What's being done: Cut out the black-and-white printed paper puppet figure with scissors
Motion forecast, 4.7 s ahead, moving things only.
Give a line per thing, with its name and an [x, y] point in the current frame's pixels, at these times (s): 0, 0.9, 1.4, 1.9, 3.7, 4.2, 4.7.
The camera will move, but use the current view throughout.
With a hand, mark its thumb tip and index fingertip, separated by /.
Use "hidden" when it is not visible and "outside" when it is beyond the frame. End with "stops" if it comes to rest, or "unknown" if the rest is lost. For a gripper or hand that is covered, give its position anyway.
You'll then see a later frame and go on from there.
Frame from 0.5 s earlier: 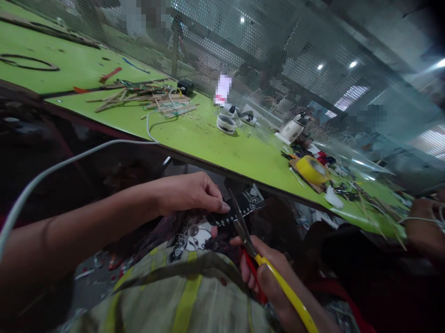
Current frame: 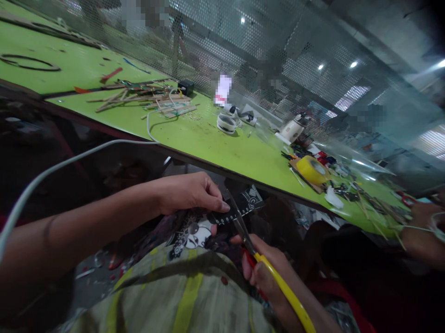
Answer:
right hand: [255, 258]/[230, 248] [252, 271]/[229, 241] unknown

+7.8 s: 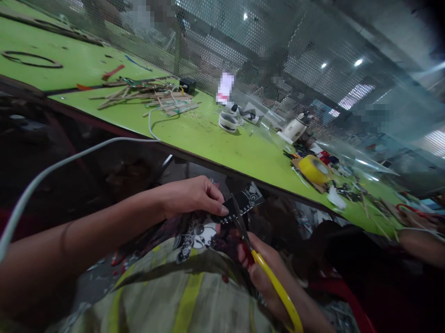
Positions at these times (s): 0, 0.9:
right hand: [241, 267]/[239, 260] [242, 259]/[231, 249]

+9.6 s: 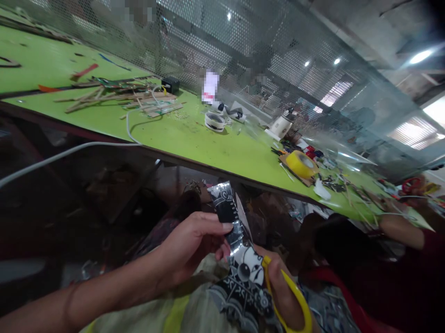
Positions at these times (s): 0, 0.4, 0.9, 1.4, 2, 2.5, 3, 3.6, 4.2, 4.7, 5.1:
scissors with yellow and red handles: [263, 258] [263, 257] [261, 260] [258, 262] [262, 248] [269, 227] [271, 232] [269, 231] [270, 238] [284, 222] [278, 235]
black-and-white printed paper puppet: [238, 246] [238, 245] [235, 247] [235, 250] [234, 253] [232, 264] [232, 266] [232, 268] [235, 268] [231, 267] [235, 265]
left hand: [235, 228]/[230, 242] [234, 227]/[230, 241] [235, 220]/[234, 233] [235, 219]/[234, 233] [235, 219]/[245, 225] [237, 228]/[245, 233] [237, 231]/[245, 237] [237, 232]/[245, 238] [238, 234]/[248, 241] [236, 231]/[240, 244] [238, 230]/[244, 240]
right hand: [273, 258]/[228, 250] [266, 257]/[227, 251] [263, 259]/[226, 253] [236, 250]/[224, 255] [243, 252]/[237, 231] [245, 232]/[247, 206] [245, 236]/[250, 206] [242, 238]/[244, 212] [248, 236]/[248, 215] [266, 222]/[268, 202] [261, 230]/[258, 218]

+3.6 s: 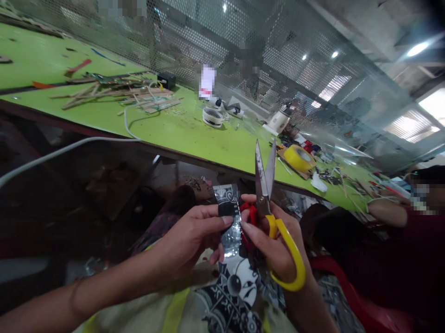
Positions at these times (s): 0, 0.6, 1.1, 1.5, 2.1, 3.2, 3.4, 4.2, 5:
scissors with yellow and red handles: [268, 218] [269, 225] [282, 210] [276, 222] [266, 184] [266, 248] [265, 261] [252, 250] [251, 245]
black-and-white printed paper puppet: [233, 253] [237, 253] [232, 251] [236, 250] [229, 222] [211, 212] [211, 217] [210, 216] [213, 211]
left hand: [237, 221]/[245, 226] [239, 222]/[248, 229] [236, 219]/[240, 231] [238, 219]/[245, 228] [241, 201]/[248, 204] [233, 205]/[224, 218] [236, 210]/[223, 227] [236, 208]/[223, 225] [237, 205]/[225, 217]
right hand: [242, 226]/[243, 202] [247, 224]/[248, 205] [264, 211]/[267, 193] [260, 218]/[257, 208] [243, 187]/[249, 170] unknown

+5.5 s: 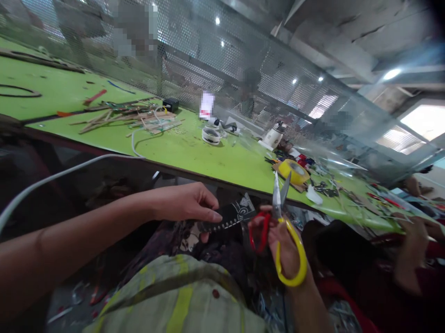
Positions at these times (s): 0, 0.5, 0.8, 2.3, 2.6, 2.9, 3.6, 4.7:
scissors with yellow and red handles: [277, 226] [270, 202] [264, 201] [243, 245] [243, 232] stops
black-and-white printed paper puppet: [214, 222] [224, 201] [213, 198] [215, 186] [220, 191] stops
left hand: [227, 221]/[219, 237] [220, 204]/[221, 210] [211, 213]/[228, 216] [229, 190]/[228, 204] [239, 196]/[230, 215] [238, 196]/[233, 216] stops
right hand: [276, 222]/[264, 211] [251, 199]/[258, 182] [245, 199]/[257, 180] [242, 256]/[230, 232] [244, 241]/[230, 209] [240, 240]/[225, 219] stops

